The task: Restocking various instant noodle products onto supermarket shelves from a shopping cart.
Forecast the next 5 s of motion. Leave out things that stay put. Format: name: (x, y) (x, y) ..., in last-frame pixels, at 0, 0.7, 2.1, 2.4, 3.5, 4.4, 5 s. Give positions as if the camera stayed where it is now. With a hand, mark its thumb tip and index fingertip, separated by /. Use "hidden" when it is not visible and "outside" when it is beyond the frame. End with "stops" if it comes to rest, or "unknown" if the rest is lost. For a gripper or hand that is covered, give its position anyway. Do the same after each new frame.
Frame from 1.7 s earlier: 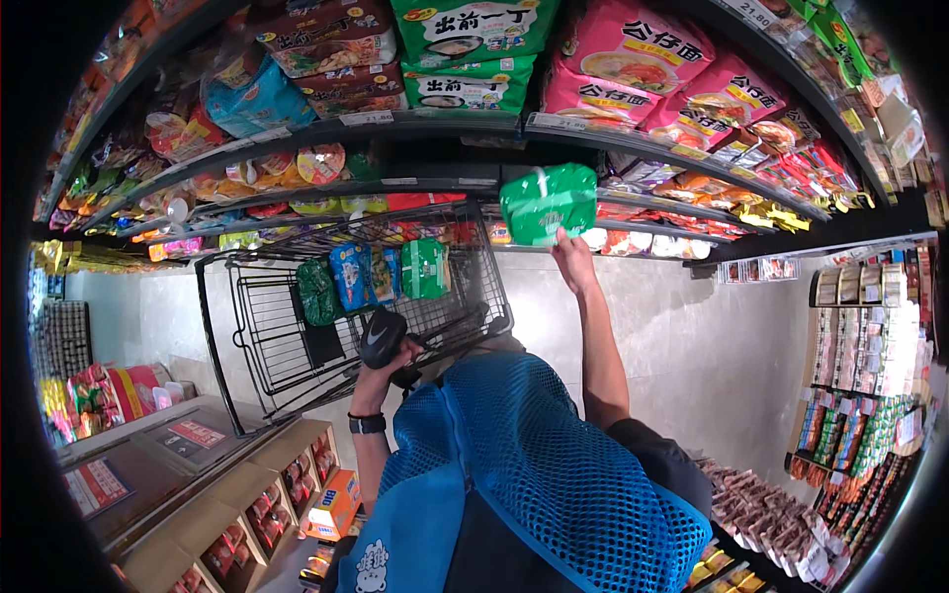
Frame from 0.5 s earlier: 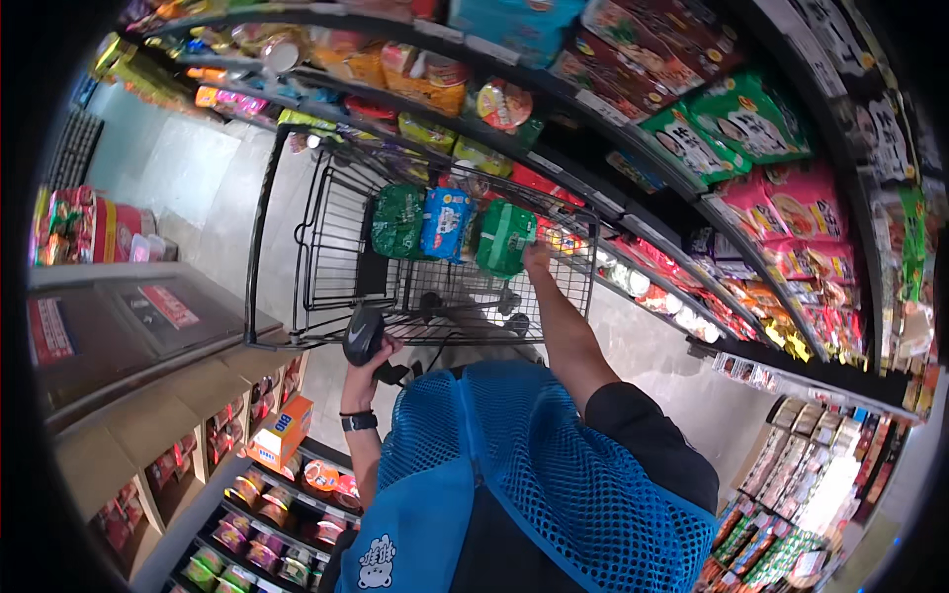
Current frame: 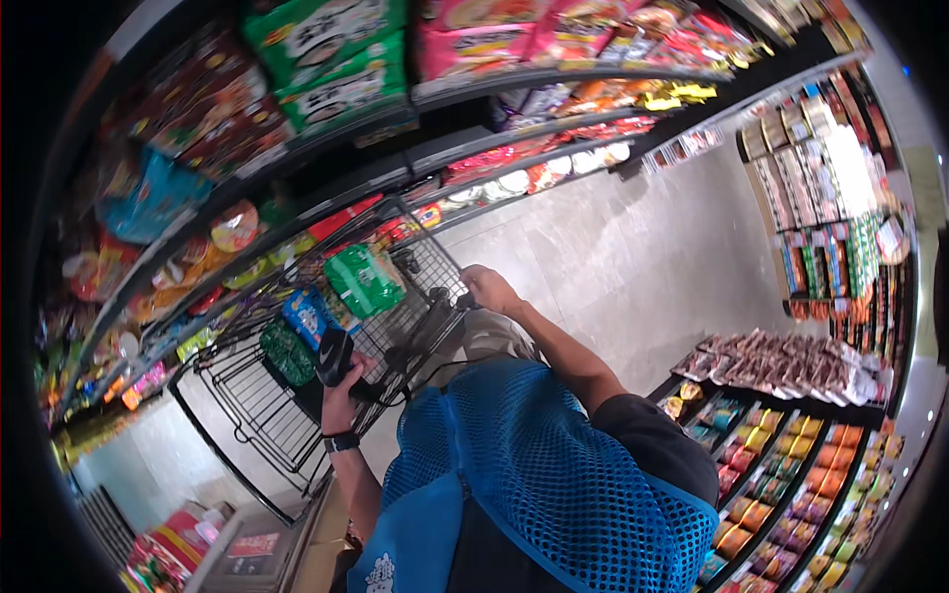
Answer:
black barcode scanner: (335, 357) (454, 357) (641, 415) (562, 397) (413, 372) (463, 312) (491, 307)
black wire shopping cart: (326, 338) (338, 357) (357, 350) (343, 347) (357, 358) (334, 356) (334, 356)
left hand: (359, 369)/(360, 364) (484, 359)/(480, 357) (645, 396)/(642, 398) (575, 376)/(569, 377) (441, 376)/(438, 374) (468, 355)/(423, 299) (481, 359)/(455, 294)
right hand: (472, 284)/(465, 279) (457, 294)/(457, 287) (480, 302)/(463, 296) (489, 293)/(466, 294) (492, 292)/(480, 295) (465, 351)/(443, 332) (483, 328)/(464, 322)

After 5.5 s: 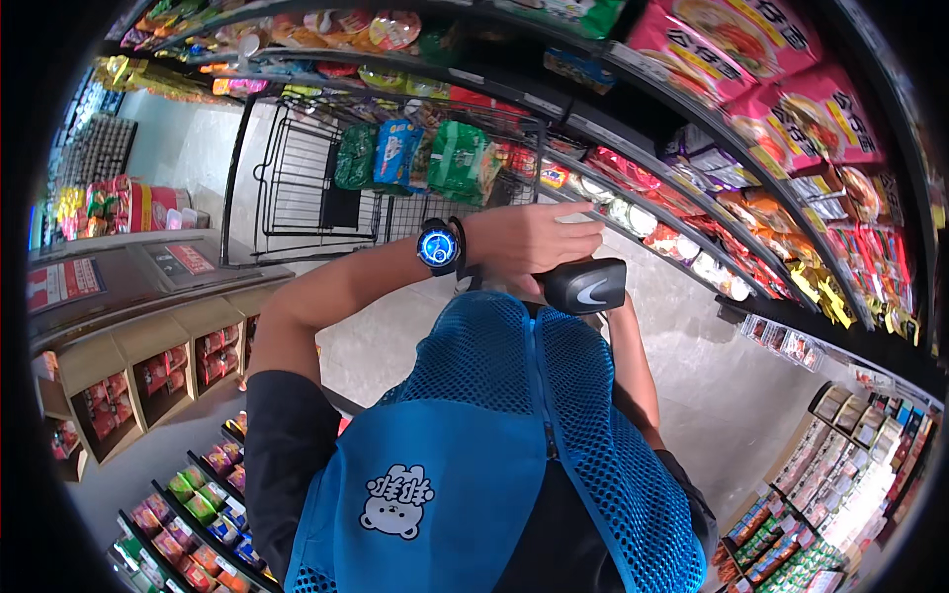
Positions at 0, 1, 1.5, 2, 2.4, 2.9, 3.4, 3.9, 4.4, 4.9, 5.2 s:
black barcode scanner: (584, 285) (554, 245) (573, 241) (547, 221) (527, 207) (527, 206) (521, 211) (508, 212) (544, 256) (381, 254) (309, 281)
purple noodle multipack: (709, 160) (706, 165) (704, 167) (719, 172) (717, 169) (718, 172) (717, 170) (703, 197) (656, 249) (496, 194) (385, 206)
left hand: (547, 289)/(590, 245) (573, 262)/(570, 254) (587, 263)/(585, 257) (563, 245)/(560, 239) (545, 231)/(542, 223) (548, 230)/(541, 223) (539, 233)/(538, 227) (526, 232)/(525, 228) (552, 298)/(553, 273) (406, 277)/(408, 262) (325, 292)/(332, 285)
right hand: (563, 269)/(548, 256) (735, 164)/(715, 160) (717, 156)/(709, 160) (716, 174)/(706, 176) (735, 167)/(722, 164) (734, 186)/(724, 187) (726, 167)/(715, 167) (710, 223)/(706, 215) (692, 273)/(679, 253) (530, 199)/(524, 201) (400, 202)/(399, 212)

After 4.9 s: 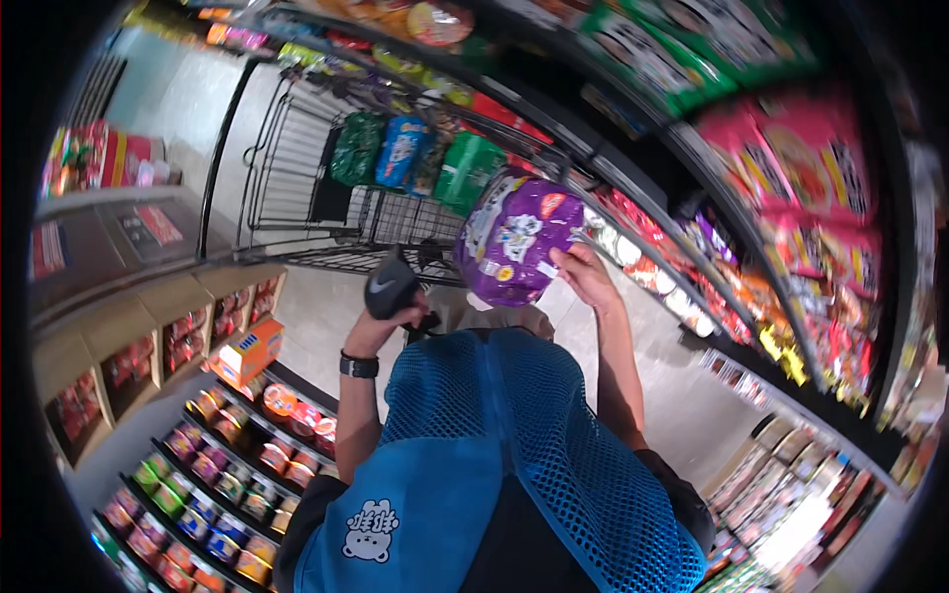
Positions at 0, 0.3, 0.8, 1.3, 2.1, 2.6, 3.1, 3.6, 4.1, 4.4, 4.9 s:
black barcode scanner: (391, 286) (303, 297) (309, 339) (338, 344) (338, 332) (335, 339) (338, 308) (495, 285) (558, 294) (526, 301) (553, 291)
purple noodle multipack: (517, 237) (385, 217) (388, 224) (382, 224) (376, 229) (387, 233) (384, 221) stops
purple noodle multipack: (712, 237) (712, 237) (712, 237) (712, 237) (712, 237) (712, 237) (712, 237) (712, 237) (701, 229) (705, 226) (672, 295)
left hand: (418, 316)/(419, 297) (324, 315)/(330, 306) (326, 347)/(330, 343) (354, 353)/(354, 344) (348, 339)/(351, 332) (349, 344)/(351, 339) (356, 329)/(359, 318) (503, 321)/(506, 309) (569, 323)/(569, 311) (543, 327)/(539, 315) (562, 328)/(564, 307)
right hand: (553, 250)/(546, 250) (407, 218)/(403, 226) (403, 225)/(407, 228) (397, 219)/(409, 215) (401, 215)/(404, 215) (396, 220)/(394, 210) (420, 249)/(420, 242) (656, 284)/(646, 279) (706, 221)/(694, 223) (709, 226)/(699, 224) (677, 315)/(671, 306)

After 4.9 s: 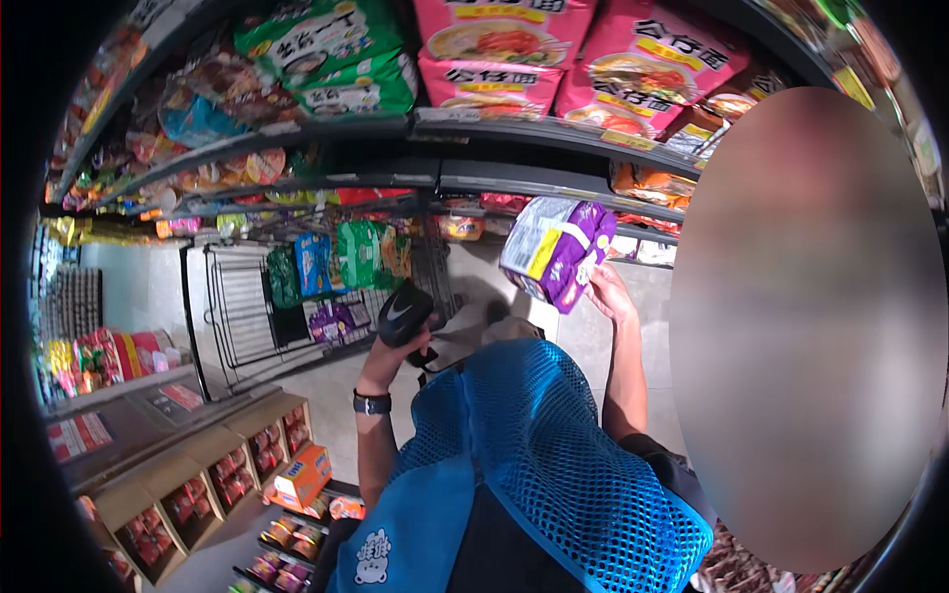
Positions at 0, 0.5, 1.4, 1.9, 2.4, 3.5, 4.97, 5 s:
black barcode scanner: (405, 313) (366, 383) (318, 411) (307, 346) (386, 314) (362, 342) (271, 379) (270, 376)
black wire shopping cart: (316, 301) (316, 301) (316, 301) (286, 306) (299, 289) (302, 297) (304, 306) (304, 306)
purple noodle multipack: (558, 252) (388, 295) (311, 331) (305, 324) (305, 324) (305, 324) (322, 340) (320, 337)
left hand: (429, 339)/(428, 321) (384, 405)/(373, 378) (328, 419)/(329, 408) (322, 367)/(325, 360) (400, 343)/(400, 330) (385, 362)/(382, 353) (291, 396)/(292, 389) (288, 392)/(289, 385)
right hand: (588, 267)/(578, 262) (420, 272)/(440, 267) (329, 307)/(328, 301) (437, 297)/(431, 295) (515, 283)/(508, 284) (438, 299)/(453, 296) (327, 322)/(335, 320) (325, 320)/(334, 318)

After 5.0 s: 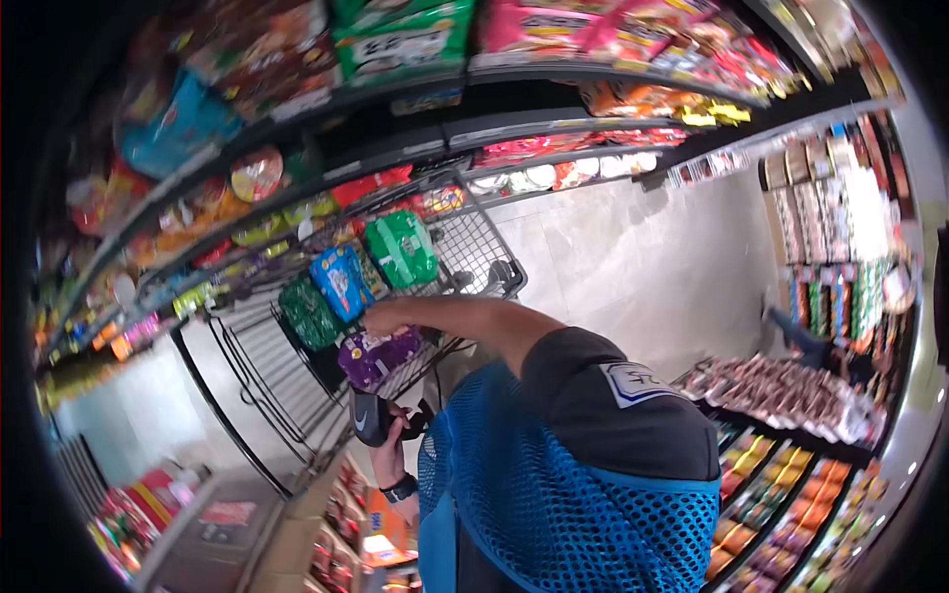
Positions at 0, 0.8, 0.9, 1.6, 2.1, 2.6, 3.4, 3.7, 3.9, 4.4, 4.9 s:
black barcode scanner: (371, 417) (499, 251) (503, 244) (481, 254) (477, 291) (424, 414) (418, 454) (389, 430) (401, 381) (517, 259) (533, 263)
purple noodle multipack: hidden hidden hidden (392, 331) (392, 331) (361, 354) (379, 357) (396, 338) (455, 293) (597, 151) (608, 111)
purple noodle multipack: (380, 356) (570, 172) (578, 149) (577, 105) (577, 103) (577, 103) (577, 103) (577, 103) (577, 103) (577, 103) hidden
left hand: (404, 422)/(399, 414) (517, 280)/(514, 274) (524, 272)/(522, 267) (510, 266)/(500, 257) (507, 300)/(505, 299) (449, 415)/(426, 400) (438, 453)/(428, 446) (421, 431)/(409, 418) (439, 391)/(425, 376) (543, 283)/(532, 272) (556, 284)/(546, 273)
right hand: (372, 337)/(379, 331) (588, 195)/(567, 195) (587, 172)/(569, 171) (569, 105)/(558, 112) (574, 139)/(562, 138) (389, 337)/(386, 329) (384, 334)/(386, 331) (405, 305)/(415, 295) (483, 261)/(474, 269) (619, 177)/(609, 167) (615, 133)/(608, 127)

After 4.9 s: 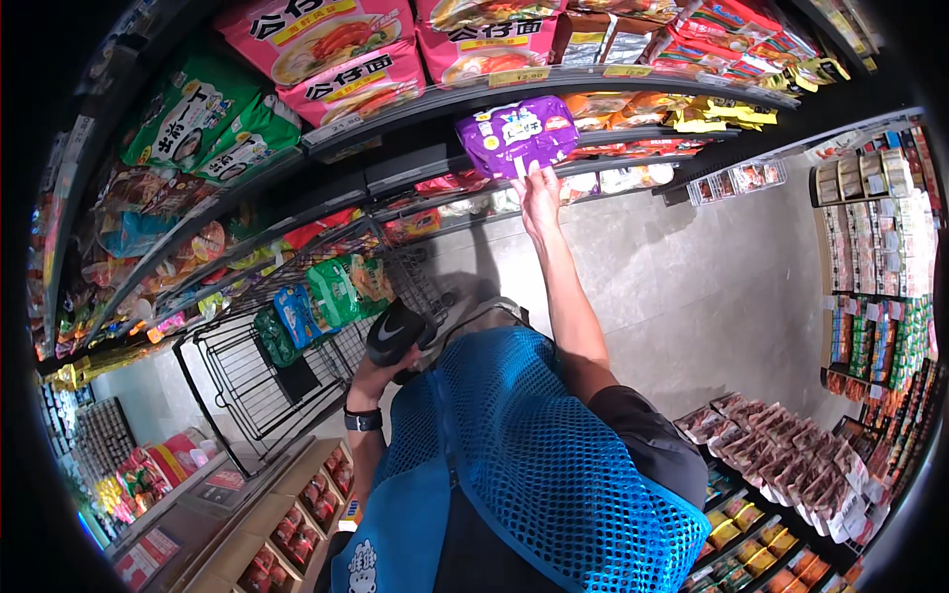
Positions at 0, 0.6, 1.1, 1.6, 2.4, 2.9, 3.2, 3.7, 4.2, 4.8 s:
black barcode scanner: (394, 332) (385, 339) (383, 337) (393, 321) (385, 316) (384, 316) (378, 319) (317, 401) (285, 439) (310, 378)
purple noodle multipack: (517, 136) (506, 119) (504, 115) (495, 128) stops
left hand: (416, 355)/(412, 341) (407, 365)/(404, 351) (401, 364)/(399, 355) (409, 345)/(407, 336) (406, 337)/(405, 331) (404, 336)/(403, 330) (402, 336)/(398, 333) (338, 414)/(336, 405) (300, 444)/(299, 439) (328, 402)/(326, 389)
right hand: (537, 162)/(529, 154) (506, 113)/(499, 114) (533, 111)/(526, 112) (511, 112)/(496, 109) (488, 128)/(488, 116) (510, 127)/(505, 134) (502, 136)/(491, 148) (366, 293)/(383, 293) (351, 290)/(363, 287) (375, 309)/(365, 313)

